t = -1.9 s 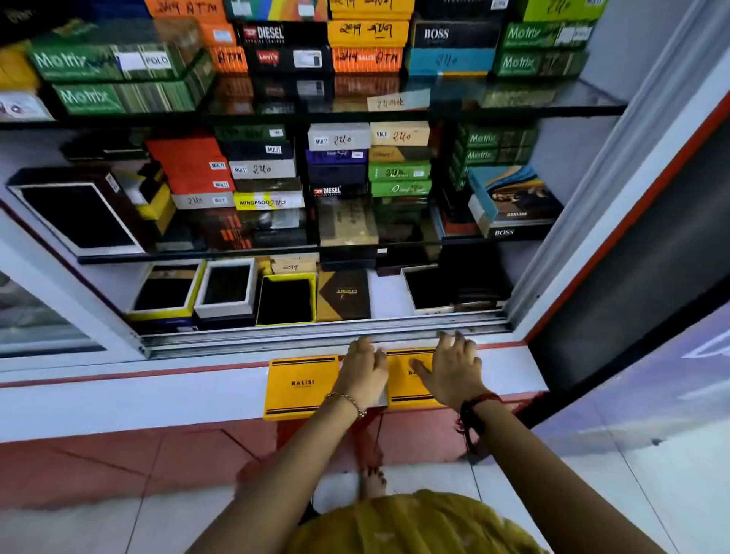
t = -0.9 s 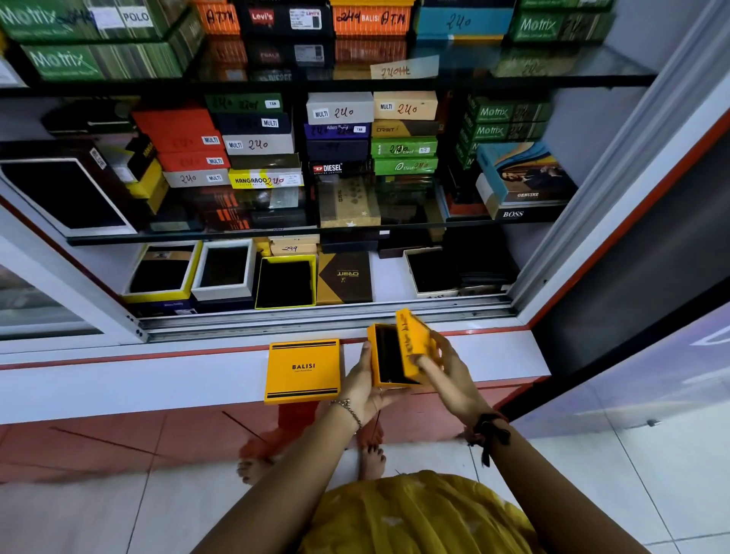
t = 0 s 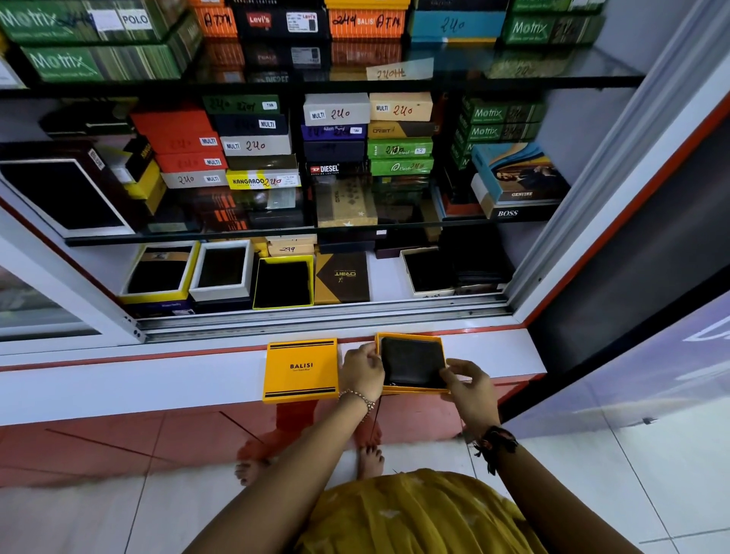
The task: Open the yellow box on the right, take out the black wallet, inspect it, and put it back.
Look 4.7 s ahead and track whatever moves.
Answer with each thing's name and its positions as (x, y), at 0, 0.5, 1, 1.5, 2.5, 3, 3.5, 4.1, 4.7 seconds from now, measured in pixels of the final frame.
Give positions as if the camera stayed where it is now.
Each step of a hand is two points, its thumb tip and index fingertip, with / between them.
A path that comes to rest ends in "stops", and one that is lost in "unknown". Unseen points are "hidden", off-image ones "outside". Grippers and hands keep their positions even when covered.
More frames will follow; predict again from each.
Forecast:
black zip wallet: (412, 361) (408, 364) (404, 357) (409, 342) (401, 339) (376, 336) (384, 324) (398, 360) (386, 369)
left hand: (373, 355)/(380, 351) (368, 356)/(385, 352) (377, 348)/(379, 363) (391, 336)/(390, 339) (358, 322)/(395, 339) (339, 310)/(386, 334) (362, 324)/(354, 306) (397, 373)/(373, 336) (338, 359)/(322, 323)
right hand: (440, 374)/(447, 364) (427, 381)/(434, 349) (427, 356)/(426, 336) (436, 327)/(427, 327) (430, 347)/(421, 348) (410, 337)/(406, 348) (439, 328)/(435, 334) (413, 368)/(412, 365) (362, 354)/(370, 323)

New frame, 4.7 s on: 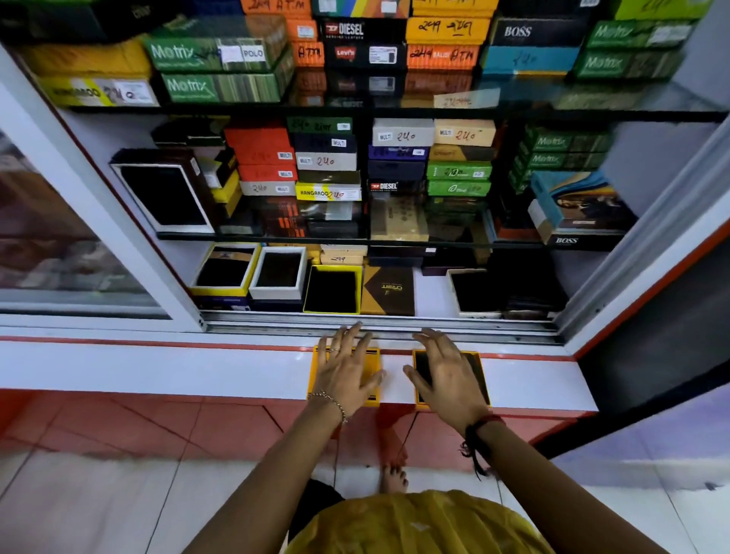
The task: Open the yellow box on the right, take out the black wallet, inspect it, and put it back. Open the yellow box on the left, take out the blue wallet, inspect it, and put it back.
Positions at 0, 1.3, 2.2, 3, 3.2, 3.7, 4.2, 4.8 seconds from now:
yellow Balisi box lid: (346, 376) (377, 371) (353, 403) hidden hidden hidden hidden hidden
yellow box base: hidden (332, 369) (349, 375) (347, 383) stops
blue zip wallet: hidden (338, 368) (355, 372) (354, 341) (351, 328) (346, 327) (354, 344) (335, 339)
left hand: (382, 369)/(368, 331) (301, 358)/(309, 362) (316, 381)/(321, 351) (324, 339)/(328, 339) (327, 332)/(326, 333) (322, 329)/(315, 330) (313, 329)/(369, 348) (296, 333)/(352, 343)
right hand: (407, 366)/(416, 337) (401, 368)/(400, 362) (376, 389)/(381, 345) (387, 336)/(379, 336) (384, 322)/(390, 322) (374, 328)/(372, 335) (380, 350)/(375, 357) (381, 337)/(376, 345)

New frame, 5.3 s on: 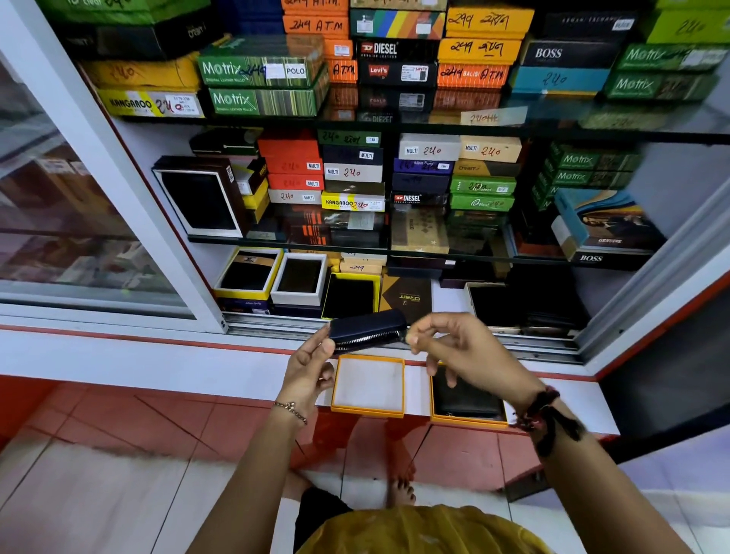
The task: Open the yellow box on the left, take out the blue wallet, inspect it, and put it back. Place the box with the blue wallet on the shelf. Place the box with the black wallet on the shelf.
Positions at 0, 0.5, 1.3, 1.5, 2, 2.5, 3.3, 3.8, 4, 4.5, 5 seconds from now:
yellow box base: (468, 397) (468, 397) (468, 397) (468, 397) (468, 397) (468, 397) (468, 397) (472, 384) (485, 345) (477, 197) (467, 184)
black zip wallet: (467, 396) (467, 396) (467, 396) (467, 396) (467, 396) (467, 396) (467, 396) (478, 383) (496, 347) (491, 186) (480, 170)
yellow box base: (368, 385) (368, 385) (376, 387) (376, 385) (390, 253) (352, 191) stops
blue zip wallet: (368, 331) (367, 374) (378, 383) (378, 381) (392, 256) (352, 193) stops
left hand: (336, 341)/(337, 330) (354, 380)/(348, 352) (348, 379)/(343, 376) (354, 383)/(344, 381) (359, 267)/(342, 240) (325, 204)/(309, 184) (430, 352)/(420, 347) (447, 380)/(430, 368) (451, 343)/(434, 322) (437, 214)/(425, 190) (432, 207)/(416, 182)
right hand: (408, 339)/(403, 345) (373, 381)/(374, 384) (410, 377)/(418, 379) (402, 380)/(413, 390) (418, 273)/(435, 247) (374, 206)/(392, 185) (477, 361)/(489, 355) (495, 389)/(505, 387) (508, 358)/(520, 348) (491, 222)/(513, 205) (485, 206)/(504, 190)

